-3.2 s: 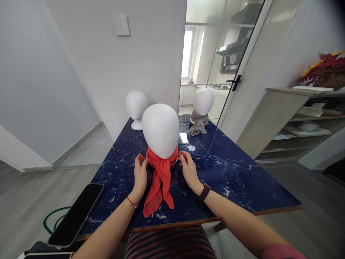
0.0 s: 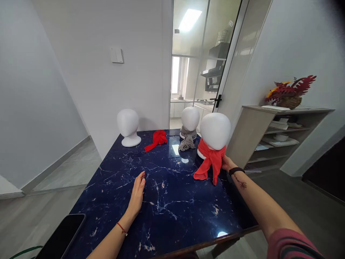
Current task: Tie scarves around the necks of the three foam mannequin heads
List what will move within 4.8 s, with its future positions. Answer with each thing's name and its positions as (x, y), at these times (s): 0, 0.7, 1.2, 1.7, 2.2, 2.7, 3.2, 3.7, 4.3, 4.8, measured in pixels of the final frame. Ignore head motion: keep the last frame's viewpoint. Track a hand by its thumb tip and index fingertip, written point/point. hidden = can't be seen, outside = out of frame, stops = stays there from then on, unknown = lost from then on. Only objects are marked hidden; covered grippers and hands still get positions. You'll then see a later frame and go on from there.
white foam mannequin head: (215, 132) (207, 132) stops
left hand: (143, 180)/(145, 172) (142, 178)/(144, 172) (146, 179)/(146, 176) (147, 188)/(150, 186) (147, 190)/(151, 189) (141, 169)/(144, 169) (133, 147)/(131, 144) (136, 139)/(126, 135) stops
right hand: (219, 152)/(216, 153) (217, 149)/(214, 151) (227, 159)/(225, 158) (179, 184)/(176, 182) (165, 195)/(161, 196) (161, 160)/(159, 156) (156, 146)/(159, 138) (154, 144)/(158, 135) (156, 139)/(158, 136) (158, 137)/(160, 135)

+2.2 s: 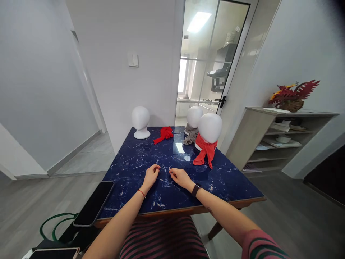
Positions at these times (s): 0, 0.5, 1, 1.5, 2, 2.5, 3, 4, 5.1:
white foam mannequin head: (141, 121) (141, 121) (141, 121) (143, 121) (143, 121) (137, 121) (151, 131) (160, 140) (158, 140)
bright red sheer scarf: (165, 133) (165, 133) (165, 133) (165, 133) (165, 131) (166, 131) (169, 139) (182, 151) (182, 152)
left hand: (158, 169)/(161, 169) (152, 155)/(155, 155) (144, 139)/(142, 136) (146, 132)/(138, 129) (146, 131)/(139, 128) (145, 131)/(139, 130) (158, 146)/(151, 143) (166, 155)/(152, 149) (181, 166)/(179, 155)
right hand: (172, 174)/(168, 174) (168, 150)/(166, 147) (164, 139)/(166, 133) (161, 137)/(165, 130) (163, 134)/(165, 132) (165, 132)/(166, 130) (170, 142)/(171, 142) (183, 154)/(184, 154) (181, 157)/(181, 153)

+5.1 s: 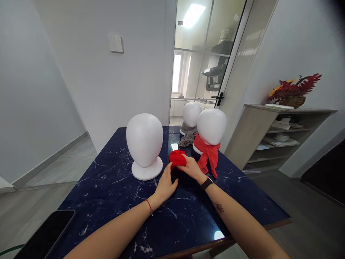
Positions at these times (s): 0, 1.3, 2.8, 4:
bright red sheer scarf: (178, 158) (184, 174) (183, 169) (180, 166)
left hand: (177, 178)/(175, 163) (183, 199)/(184, 184) (175, 186)/(171, 188) (168, 182)/(173, 180)

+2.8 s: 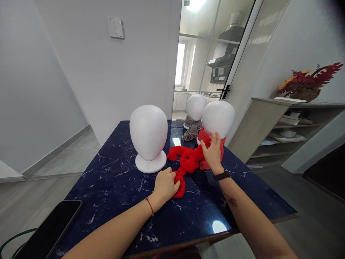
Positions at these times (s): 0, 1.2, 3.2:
bright red sheer scarf: (187, 163) (184, 160) (187, 68)
left hand: (178, 180)/(175, 182) (172, 175)/(177, 173) (73, 133)/(86, 126)
right hand: (201, 142)/(206, 134) (194, 158)/(185, 155) (225, 95)/(216, 107)

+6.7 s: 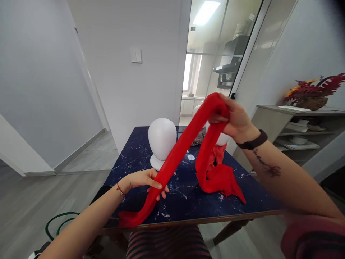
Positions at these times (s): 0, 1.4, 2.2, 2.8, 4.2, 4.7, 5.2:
bright red sheer scarf: (197, 124) (170, 164) (170, 188) (174, 173) hidden (188, 131) (182, 161)
left hand: (162, 187)/(167, 192) (121, 147)/(119, 154) (145, 206)/(148, 181) (131, 201)/(147, 191) unknown
right hand: (217, 93)/(214, 104) (215, 145)/(214, 146) (192, 184)/(186, 173) (183, 158)/(180, 161) unknown

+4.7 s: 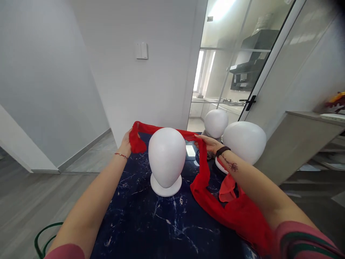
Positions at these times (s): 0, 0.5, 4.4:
bright red sheer scarf: (202, 145) (191, 184) (209, 103)
right hand: (195, 137)/(194, 139) (187, 172)/(186, 172) (282, 105)/(249, 120)

